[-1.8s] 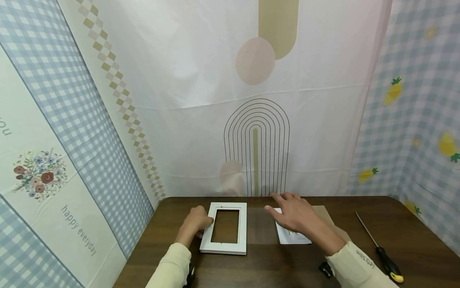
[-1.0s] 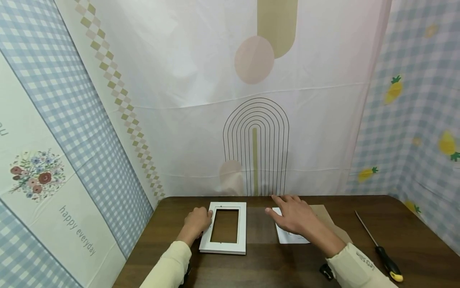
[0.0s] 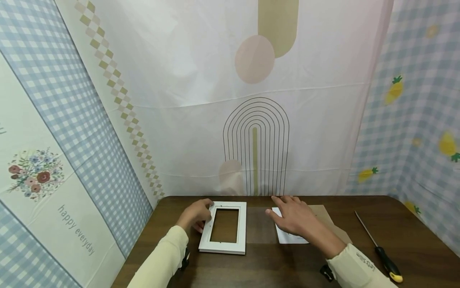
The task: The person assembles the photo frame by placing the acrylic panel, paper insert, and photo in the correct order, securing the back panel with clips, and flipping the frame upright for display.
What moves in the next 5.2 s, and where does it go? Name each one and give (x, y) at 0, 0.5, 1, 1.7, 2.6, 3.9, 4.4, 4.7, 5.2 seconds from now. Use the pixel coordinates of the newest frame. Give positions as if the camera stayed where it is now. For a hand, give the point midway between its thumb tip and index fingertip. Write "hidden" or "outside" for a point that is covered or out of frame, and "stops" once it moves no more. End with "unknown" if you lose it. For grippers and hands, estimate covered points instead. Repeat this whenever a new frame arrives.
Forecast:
right hand: (271, 204) (268, 209) (270, 214) stops

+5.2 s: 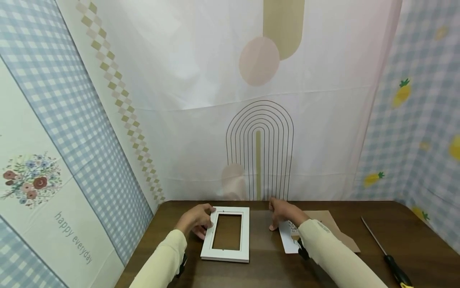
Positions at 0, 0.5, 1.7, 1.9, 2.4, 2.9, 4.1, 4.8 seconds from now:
clear acrylic panel: (264, 230) (264, 230) (264, 227) (264, 225) (264, 221) (261, 220) (250, 226) (248, 228)
right hand: (272, 218) (271, 216) (272, 213) (272, 210) (272, 207) (268, 206) (260, 215) (257, 217)

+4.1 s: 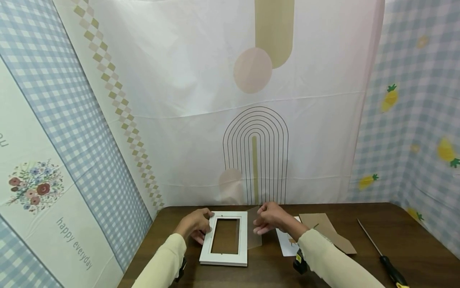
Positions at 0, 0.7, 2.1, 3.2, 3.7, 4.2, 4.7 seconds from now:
clear acrylic panel: (248, 229) (246, 231) (242, 234) (236, 234) (233, 235) (229, 235) (227, 235)
right hand: (257, 218) (255, 220) (252, 225) (248, 227) (246, 229) (243, 230) (241, 228)

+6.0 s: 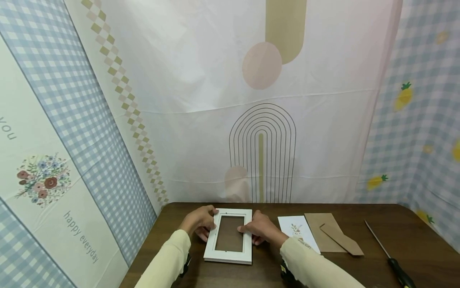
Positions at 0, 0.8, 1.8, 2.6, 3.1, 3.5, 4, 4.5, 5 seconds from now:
white photo frame: (230, 235) (230, 235) (241, 232) (258, 232) stops
clear acrylic panel: (230, 234) (230, 233) (241, 230) (258, 231) stops
left hand: (218, 220) (218, 220) (227, 218) (243, 218) stops
right hand: (247, 224) (248, 223) (256, 223) (273, 224) (275, 225) (275, 225) (291, 224) (290, 231) (290, 230)

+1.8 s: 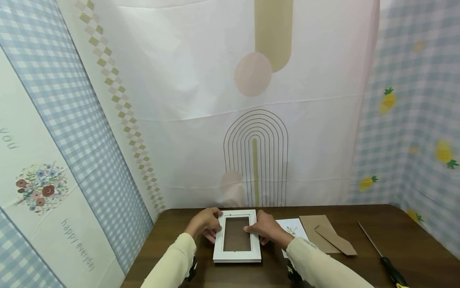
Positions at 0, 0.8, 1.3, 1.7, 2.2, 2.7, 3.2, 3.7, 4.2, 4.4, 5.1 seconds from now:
white photo frame: (237, 235) (255, 236) stops
clear acrylic panel: (237, 234) (254, 234) stops
white paper with plant picture: (294, 233) (294, 233) (294, 233) (294, 233) (294, 233) (294, 233) (294, 233) (294, 233) (296, 248) (296, 247) (294, 243)
left hand: (224, 222) (239, 222) stops
right hand: (252, 226) (269, 227) (271, 228) (271, 228) (286, 226) (285, 233) (285, 233) (287, 234) (286, 231) (286, 231) (288, 225)

